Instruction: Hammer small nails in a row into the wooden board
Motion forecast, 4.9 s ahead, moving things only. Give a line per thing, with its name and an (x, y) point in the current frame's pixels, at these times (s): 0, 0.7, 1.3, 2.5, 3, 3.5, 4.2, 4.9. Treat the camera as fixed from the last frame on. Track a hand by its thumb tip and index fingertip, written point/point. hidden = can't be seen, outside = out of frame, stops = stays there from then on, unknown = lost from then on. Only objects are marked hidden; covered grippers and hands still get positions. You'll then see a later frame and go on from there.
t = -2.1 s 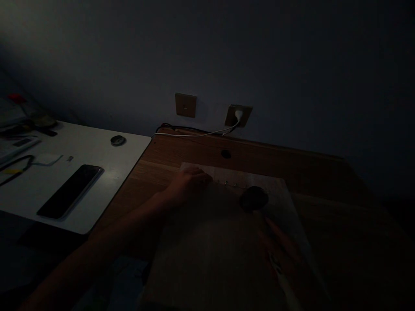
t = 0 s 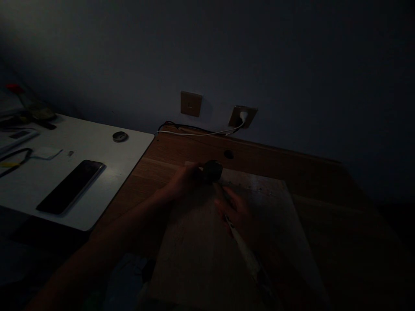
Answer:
black-headed mallet with pale handle: (228, 219) (270, 251) (264, 227) stops
light wooden board: (232, 234) (232, 234) (232, 234) (352, 248) (350, 250) (272, 233) (235, 225) (235, 225)
left hand: (203, 179)/(207, 170) (204, 182)/(207, 170) (186, 194)/(193, 185) (308, 289)/(309, 265) (313, 304)/(313, 279) (206, 246)/(221, 239) (196, 185)/(200, 178) (213, 163)/(210, 166)
right hand: (215, 196)/(213, 191) (267, 255)/(263, 236) (260, 240)/(267, 226) unknown

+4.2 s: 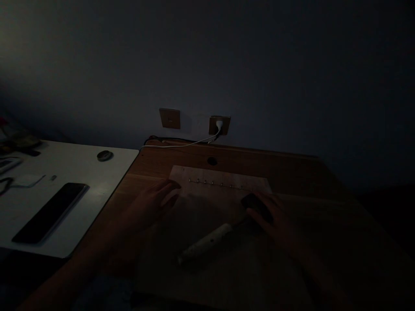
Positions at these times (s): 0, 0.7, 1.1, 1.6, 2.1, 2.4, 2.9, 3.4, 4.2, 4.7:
left hand: (176, 195)/(180, 189) (194, 173)/(192, 175) (193, 165)/(190, 171) (197, 180)/(197, 182) (194, 167)/(191, 173) (203, 178)/(199, 180) (205, 182)/(202, 185) (204, 163)/(202, 172) (216, 176)/(216, 181) unknown
right hand: (250, 206)/(250, 193) (257, 188)/(257, 190) (252, 183)/(254, 188) (244, 177)/(249, 184) (240, 186)/(241, 190) (243, 168)/(249, 178) (230, 187)/(232, 189) (243, 168)/(241, 177) (222, 177)/(224, 180) (210, 181)/(203, 181)

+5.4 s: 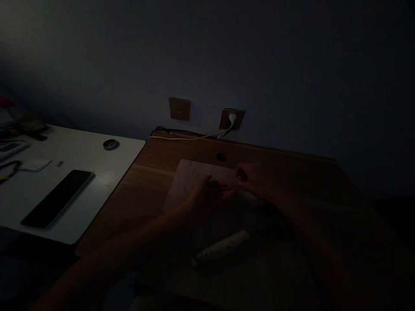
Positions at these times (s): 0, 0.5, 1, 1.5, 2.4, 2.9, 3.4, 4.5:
black-headed mallet with pale handle: (246, 234) (246, 234) (246, 234) (246, 234) (246, 234) (246, 234) (246, 234) (284, 258)
light wooden board: (227, 231) (227, 231) (228, 229) (204, 221) (162, 209) (213, 231) (219, 241) (219, 241)
left hand: (211, 176)/(223, 182) (234, 198)/(230, 204) (189, 209)/(192, 197) (149, 221)/(151, 206) (108, 199)/(107, 193) (150, 237)/(158, 225) (172, 217)/(181, 211) (221, 219)/(222, 220)
right hand: (235, 179)/(234, 179) (251, 191)/(246, 187) (301, 236)/(300, 227) (263, 231)/(268, 220) (213, 221)/(218, 207) (278, 235)/(281, 227) (263, 250)/(259, 235) (284, 263)/(278, 247)

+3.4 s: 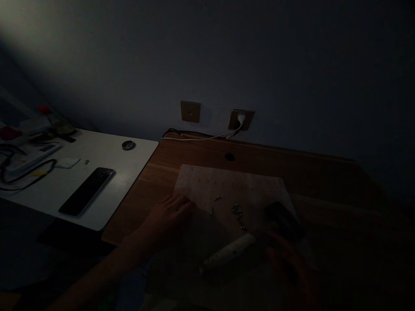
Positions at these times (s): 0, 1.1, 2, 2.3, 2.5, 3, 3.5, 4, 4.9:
black-headed mallet with pale handle: (253, 238) (295, 258) (300, 251) (300, 247) (307, 239) (302, 233) (310, 244) (306, 246) (305, 246)
left hand: (184, 211)/(193, 207) (231, 216)/(232, 217) (266, 192)/(270, 191) (264, 191)/(267, 191) (262, 191)/(269, 186) (263, 191)/(271, 183) (240, 204)/(242, 200) (240, 199)/(244, 200) (252, 189)/(259, 191)
right hand: (273, 247)/(270, 234) (296, 262)/(290, 247) (291, 245)/(292, 235) (294, 240)/(291, 230) (297, 229)/(291, 222) (289, 219)/(286, 212) (299, 230)/(298, 227) (295, 231)/(291, 226) (295, 231)/(290, 225)

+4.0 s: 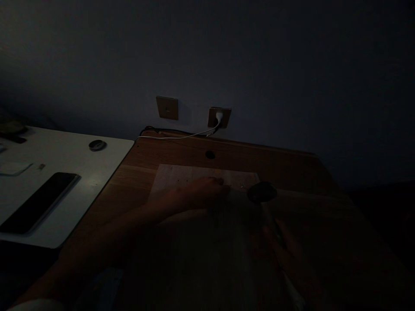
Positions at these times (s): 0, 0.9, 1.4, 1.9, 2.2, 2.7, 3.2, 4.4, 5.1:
black-headed mallet with pale handle: (276, 235) (275, 235) (269, 224) (258, 221) (264, 234) (264, 241) (264, 243) (262, 240) (251, 219)
left hand: (219, 196)/(222, 197) (230, 186)/(236, 187) (228, 185)/(236, 177) (229, 186)/(237, 174) (223, 200)/(225, 201) (219, 212)/(221, 215) (221, 213)/(220, 217) (218, 184)/(223, 182) (223, 186)/(227, 172)
right hand: (266, 223)/(264, 218) (266, 223)/(263, 217) (259, 214)/(257, 209) (249, 210)/(249, 203) (256, 227)/(256, 219) (256, 238)/(256, 228) (255, 238)/(254, 227) (254, 233)/(255, 224) (239, 209)/(238, 201)

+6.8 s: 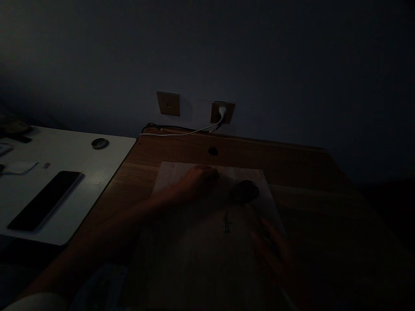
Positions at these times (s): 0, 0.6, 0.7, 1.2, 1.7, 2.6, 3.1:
black-headed mallet with pale handle: (262, 235) (250, 211) (247, 212) (250, 214) (263, 240) stops
left hand: (211, 180)/(216, 180) (213, 183)/(219, 166) (215, 183)/(219, 164) (213, 184)/(219, 165) (212, 179)/(214, 167) (227, 227)/(226, 225) (203, 180)/(209, 181)
right hand: (253, 229)/(253, 218) (235, 200)/(234, 191) (233, 201)/(233, 193) (237, 207)/(236, 197) (256, 235)/(257, 224) stops

